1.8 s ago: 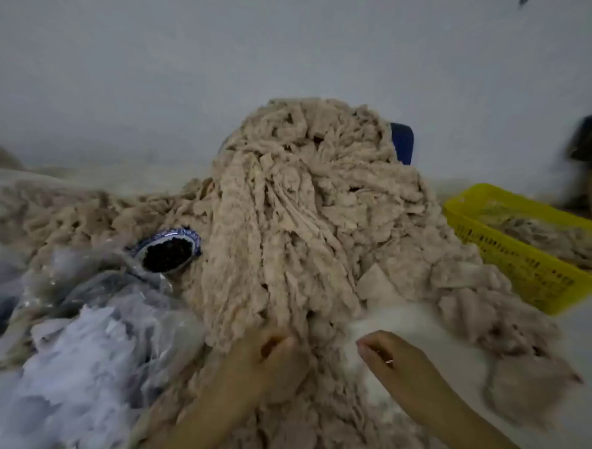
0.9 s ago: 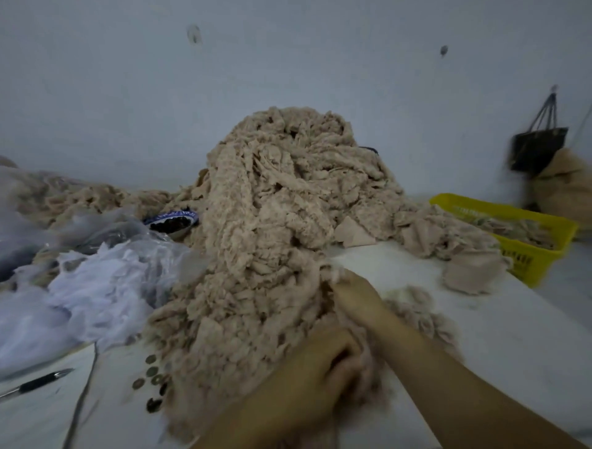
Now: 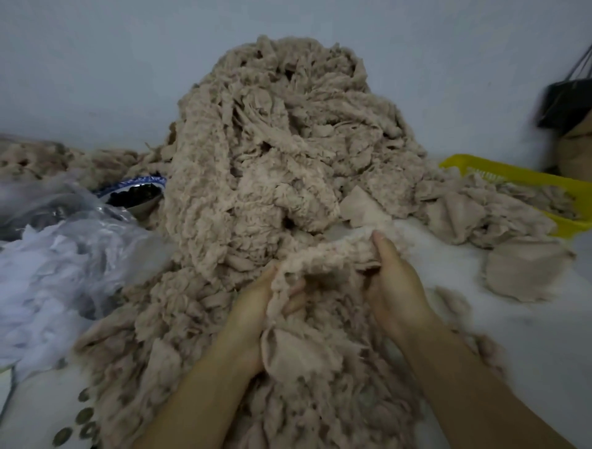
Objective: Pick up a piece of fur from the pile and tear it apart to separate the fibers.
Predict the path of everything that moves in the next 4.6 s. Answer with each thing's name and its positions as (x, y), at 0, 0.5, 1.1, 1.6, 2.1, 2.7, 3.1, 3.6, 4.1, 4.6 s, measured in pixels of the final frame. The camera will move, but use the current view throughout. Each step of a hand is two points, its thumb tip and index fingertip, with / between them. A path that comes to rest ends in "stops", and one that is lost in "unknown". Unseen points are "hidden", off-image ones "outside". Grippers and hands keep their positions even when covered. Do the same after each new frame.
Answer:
beige fur piece: (314, 296) (311, 306) (295, 300) (261, 292) (275, 296) (302, 277) (301, 276) (291, 270) (317, 264) (326, 263)
left hand: (289, 268)/(295, 284) (326, 269)/(330, 260) (274, 244)/(299, 247) (223, 236)/(254, 236) (241, 237)/(309, 258) (242, 252)/(246, 233) (293, 253)/(304, 256) (270, 246)/(288, 241) (281, 249)/(294, 285) (299, 250)/(294, 281)
right hand: (370, 233)/(349, 238) (316, 243)/(305, 266) (346, 229)/(326, 227) (375, 217)/(380, 260) (284, 276)/(294, 285) (339, 233)/(318, 244) (314, 251)/(304, 268) (345, 231)/(317, 257) (346, 228)/(336, 252) (361, 233)/(344, 249)

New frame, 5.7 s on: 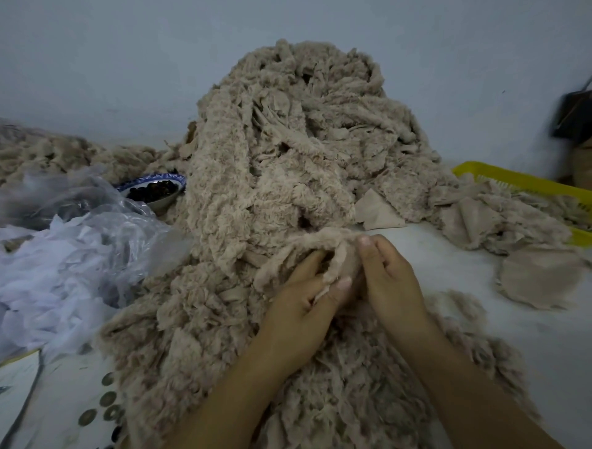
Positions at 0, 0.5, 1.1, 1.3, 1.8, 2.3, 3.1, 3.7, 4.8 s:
beige fur piece: (322, 259) (314, 293) (336, 283) (339, 283) (307, 289) (322, 289) (322, 288) (329, 289) (489, 217)
left hand: (346, 277)/(366, 268) (300, 249)/(316, 255) (332, 277)/(325, 316) (317, 267)/(341, 270) (276, 240)/(300, 241) (303, 248)/(336, 262) (278, 245)/(307, 242) (313, 248)/(328, 243) (367, 237)/(376, 248)
right hand: (359, 235)/(343, 251) (327, 258)/(348, 292) (358, 236)/(355, 256) (370, 231)/(361, 249) (377, 237)/(373, 256) (330, 253)/(332, 276) (352, 239)/(332, 237) (359, 240)/(372, 267) (379, 247)/(364, 250)

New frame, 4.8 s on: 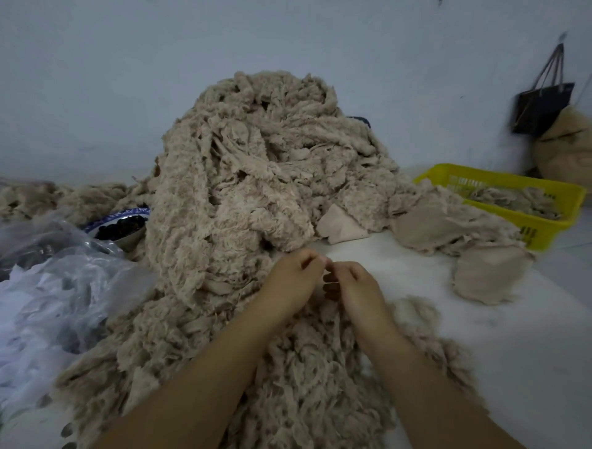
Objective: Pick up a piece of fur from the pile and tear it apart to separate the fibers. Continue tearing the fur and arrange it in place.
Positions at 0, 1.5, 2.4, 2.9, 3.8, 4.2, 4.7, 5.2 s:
beige fur piece: (339, 225) (343, 260) (326, 242) (314, 215) (353, 245) (393, 176) (475, 208) (475, 208)
beige fur piece: hidden hidden hidden hidden hidden (331, 263) (329, 262) (317, 269)
left hand: (323, 254)/(333, 263) (383, 249)/(388, 257) (307, 206)/(321, 211) (278, 180)/(288, 174) (368, 239)/(362, 230) (359, 182)/(357, 187) (327, 231)/(326, 250) (286, 266)/(294, 268)
right hand: (337, 262)/(323, 266) (394, 244)/(390, 258) (362, 229)/(351, 261) (393, 226)/(375, 246) (373, 226)/(345, 235) (328, 272)/(334, 294) (328, 249)/(329, 257) (356, 242)/(339, 245)

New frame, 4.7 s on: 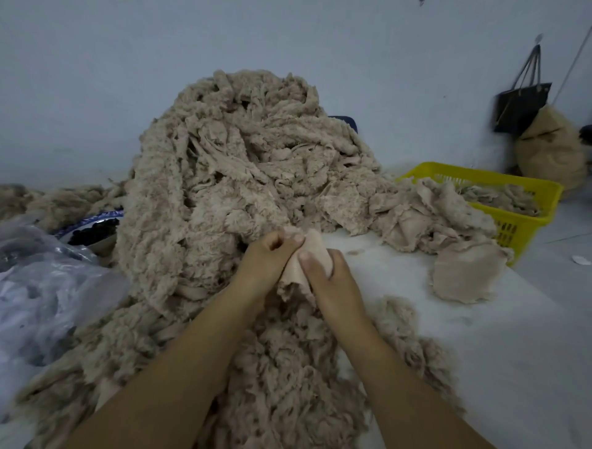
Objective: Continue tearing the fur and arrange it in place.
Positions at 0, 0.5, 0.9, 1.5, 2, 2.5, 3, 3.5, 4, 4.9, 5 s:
beige fur piece: (303, 264) (296, 269) (299, 268) (374, 171) (375, 199) stops
beige fur piece: hidden hidden hidden hidden (277, 230) (288, 260) (290, 270) (290, 289) (261, 249) (282, 302) (266, 303)
left hand: (302, 232)/(301, 251) (258, 269)/(268, 270) (249, 259)/(259, 256) (309, 204)/(306, 180) (298, 266)/(304, 267) (258, 292)/(258, 279) (273, 312)/(266, 331) (278, 242)/(286, 247) (204, 210)/(206, 208) (256, 272)/(277, 287) (233, 263)/(253, 286)
right hand: (302, 250)/(305, 258) (331, 243)/(314, 246) (328, 249)/(319, 241) (325, 265)/(314, 274) (309, 247)/(278, 261) (322, 249)/(307, 244) (345, 237)/(332, 236) (290, 251)/(271, 252) (291, 254)/(271, 259) (334, 249)/(323, 250) (342, 245)/(333, 246)

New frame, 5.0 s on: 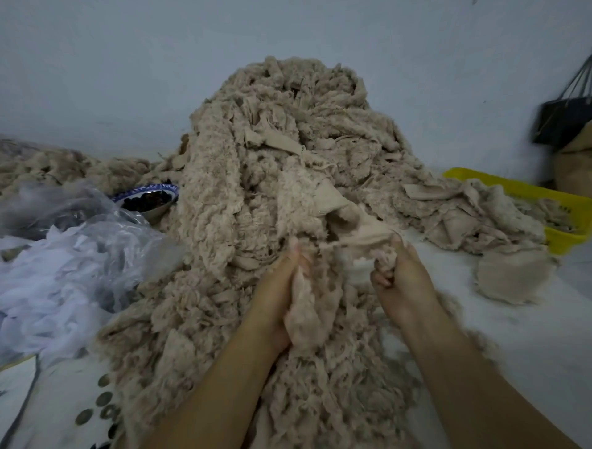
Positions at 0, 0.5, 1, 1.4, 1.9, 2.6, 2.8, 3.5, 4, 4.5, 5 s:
beige fur piece: (319, 282) (300, 282) (319, 267) (347, 249) (324, 246) (323, 261) (314, 259) (321, 267) (306, 269) (314, 268) (313, 272)
left hand: (298, 239)/(316, 263) (260, 232)/(284, 241) (266, 228)/(287, 235) (320, 235)/(325, 230) (275, 254)/(279, 233) (279, 243)/(270, 227) (299, 246)/(288, 220) (312, 246)/(330, 252) (266, 248)/(289, 243) (309, 264)/(321, 251) (296, 248)/(310, 246)
right hand: (393, 236)/(384, 236) (353, 233)/(361, 226) (340, 244)/(327, 239) (375, 229)/(350, 220) (392, 236)/(388, 238) (382, 247)/(365, 253) (363, 235)/(360, 229) (331, 250)/(322, 276) (343, 247)/(354, 288) (331, 258)/(336, 285) (335, 267)/(351, 286)

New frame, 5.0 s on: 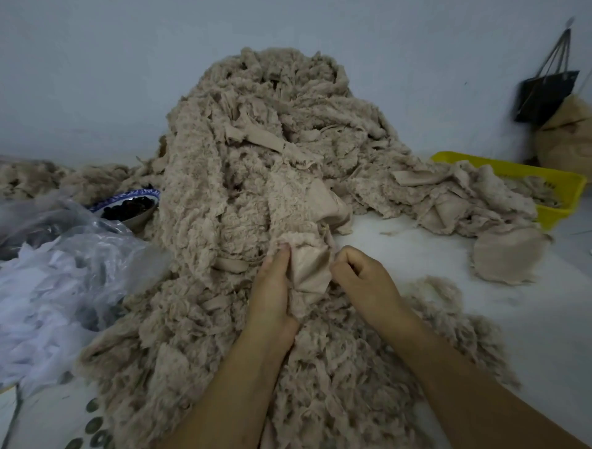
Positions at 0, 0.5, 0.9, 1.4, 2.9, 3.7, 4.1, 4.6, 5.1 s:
beige fur piece: (307, 268) (332, 268) (299, 263) (314, 262) (295, 253) (299, 258) (298, 252) (310, 268) (301, 266)
left hand: (287, 245)/(302, 242) (305, 239)/(333, 246) (256, 240)/(294, 235) (328, 252)/(335, 247) (292, 250)/(301, 245) (309, 242)/(314, 243) (278, 242)/(294, 243) (318, 254)/(331, 252) (296, 245)/(315, 244)
right hand: (329, 261)/(347, 279) (361, 228)/(356, 251) (361, 224)/(351, 227) (329, 239)/(331, 257) (343, 246)/(334, 240) (320, 247)/(322, 261) (328, 251)/(324, 270) (317, 247)/(301, 250) (363, 222)/(357, 269)

